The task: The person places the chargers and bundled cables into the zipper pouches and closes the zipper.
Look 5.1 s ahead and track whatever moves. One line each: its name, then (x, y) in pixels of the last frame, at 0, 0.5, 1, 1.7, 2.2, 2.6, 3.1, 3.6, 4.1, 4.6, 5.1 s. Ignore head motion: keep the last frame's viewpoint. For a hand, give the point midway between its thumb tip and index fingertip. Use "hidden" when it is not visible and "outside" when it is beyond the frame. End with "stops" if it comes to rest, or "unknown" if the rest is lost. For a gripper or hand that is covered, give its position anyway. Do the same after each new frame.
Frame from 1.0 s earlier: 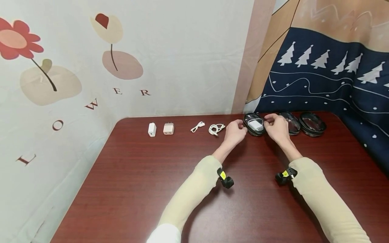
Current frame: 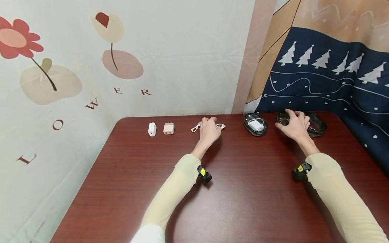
black zipper pouch with clear lid: (287, 122) (286, 122) (285, 123) (288, 123) (286, 124) (280, 124) (270, 125) (259, 128) (246, 131) (241, 132) (238, 133)
coiled white cable: (219, 127) (217, 128) (215, 129) (215, 129) (215, 127) (218, 125) (222, 126) (227, 126) (231, 128) (230, 129) (232, 133)
left hand: (213, 123) (210, 129) (209, 132) (209, 130) (210, 127) (213, 127) (217, 126) (222, 126) (225, 128) stops
right hand: (278, 116) (281, 119) (281, 123) (287, 116) (286, 114) (279, 112) (267, 114) (256, 117) (243, 121) (237, 122) (232, 123)

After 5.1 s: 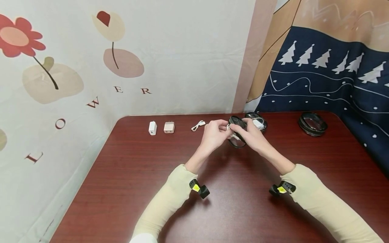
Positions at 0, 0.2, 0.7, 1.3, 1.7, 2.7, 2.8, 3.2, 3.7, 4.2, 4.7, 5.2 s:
black zipper pouch with clear lid: (238, 132) (238, 132) (237, 133) (237, 133) (238, 133) (242, 132) (242, 131) (243, 133) (243, 136) stops
coiled white cable: (232, 132) (233, 132) (234, 135) (234, 134) (235, 134) (239, 132) (239, 132) (240, 134) (240, 137) (240, 139) (239, 140) (237, 137)
left hand: (227, 128) (228, 127) (228, 130) (225, 130) (224, 127) (198, 126) (196, 127) (183, 125) (173, 124) (167, 126) (166, 128) (170, 126)
right hand: (232, 123) (233, 121) (234, 122) (235, 122) (236, 121) (240, 119) (240, 119) (240, 121) (239, 125) stops

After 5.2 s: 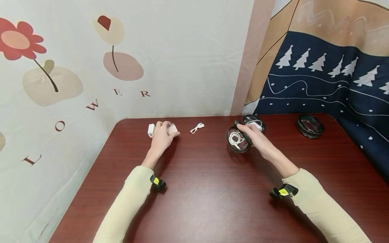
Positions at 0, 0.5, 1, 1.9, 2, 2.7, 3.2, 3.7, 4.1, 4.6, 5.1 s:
black zipper pouch with clear lid: (239, 138) (236, 136) (232, 135) (226, 136) stops
coiled white cable: (236, 139) (233, 137) (229, 137) hidden hidden (216, 138) (217, 140) (217, 140) (218, 140) hidden hidden
pale pink charger: (172, 129) (185, 127) (199, 128) (218, 133) (219, 133) (223, 135) stops
left hand: (169, 129) (184, 126) (199, 129) (218, 133) (219, 134) (220, 135) (209, 126) (211, 131) (212, 130) (215, 133) (214, 135)
right hand: (235, 127) (234, 124) (230, 124) (221, 124) (220, 124) (215, 127) (217, 126) (217, 128) (220, 128) (217, 133) (217, 134)

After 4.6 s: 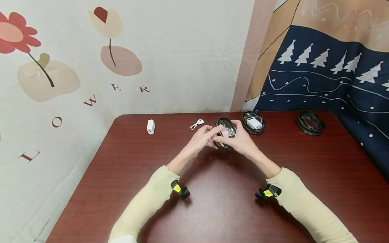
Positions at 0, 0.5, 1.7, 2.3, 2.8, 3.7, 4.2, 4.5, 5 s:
black zipper pouch with clear lid: (224, 134) (224, 134) (223, 133) (217, 130) (215, 131) (219, 133) (225, 137) (224, 144) (224, 147)
pale pink charger: (225, 133) (223, 134) (222, 131) (216, 128) (214, 129) (217, 132) (222, 138) (222, 145) (223, 148)
left hand: (215, 130) (214, 132) (214, 131) (208, 125) (207, 127) (211, 130) (207, 123) (213, 127) (212, 133)
right hand: (217, 130) (217, 131) (218, 130) (217, 130) (218, 130) (215, 135) (218, 137) (217, 145) (217, 148)

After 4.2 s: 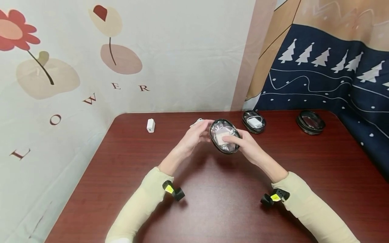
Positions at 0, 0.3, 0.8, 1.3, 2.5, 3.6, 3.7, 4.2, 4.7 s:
black zipper pouch with clear lid: (225, 136) (224, 144) (224, 146) (226, 147) (230, 142) (233, 132) stops
pale pink charger: (222, 138) (222, 145) (223, 148) (224, 148) (228, 141) (231, 130) stops
left hand: (207, 122) (213, 127) (212, 133) (209, 136) (206, 138) (223, 150) (222, 148) (211, 141) (209, 141)
right hand: (217, 137) (217, 144) (217, 147) (219, 148) (224, 141) (226, 130) (227, 128) stops

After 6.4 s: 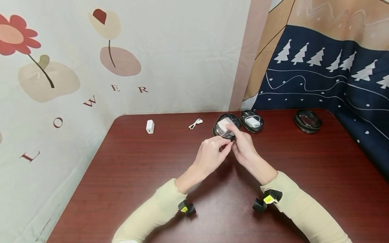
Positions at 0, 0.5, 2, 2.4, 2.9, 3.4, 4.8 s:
black zipper pouch with clear lid: (227, 127) (235, 121) (253, 115) (258, 113) (266, 112) (272, 112) (277, 120)
pale pink charger: (225, 125) (233, 119) (251, 113) (257, 111) (265, 109) (272, 110) (275, 118)
left hand: (226, 144) (216, 125) (243, 116) (249, 113) (258, 112) (265, 112) (273, 130)
right hand: (222, 126) (230, 117) (253, 109) (261, 109) (272, 108) (278, 112) (284, 120)

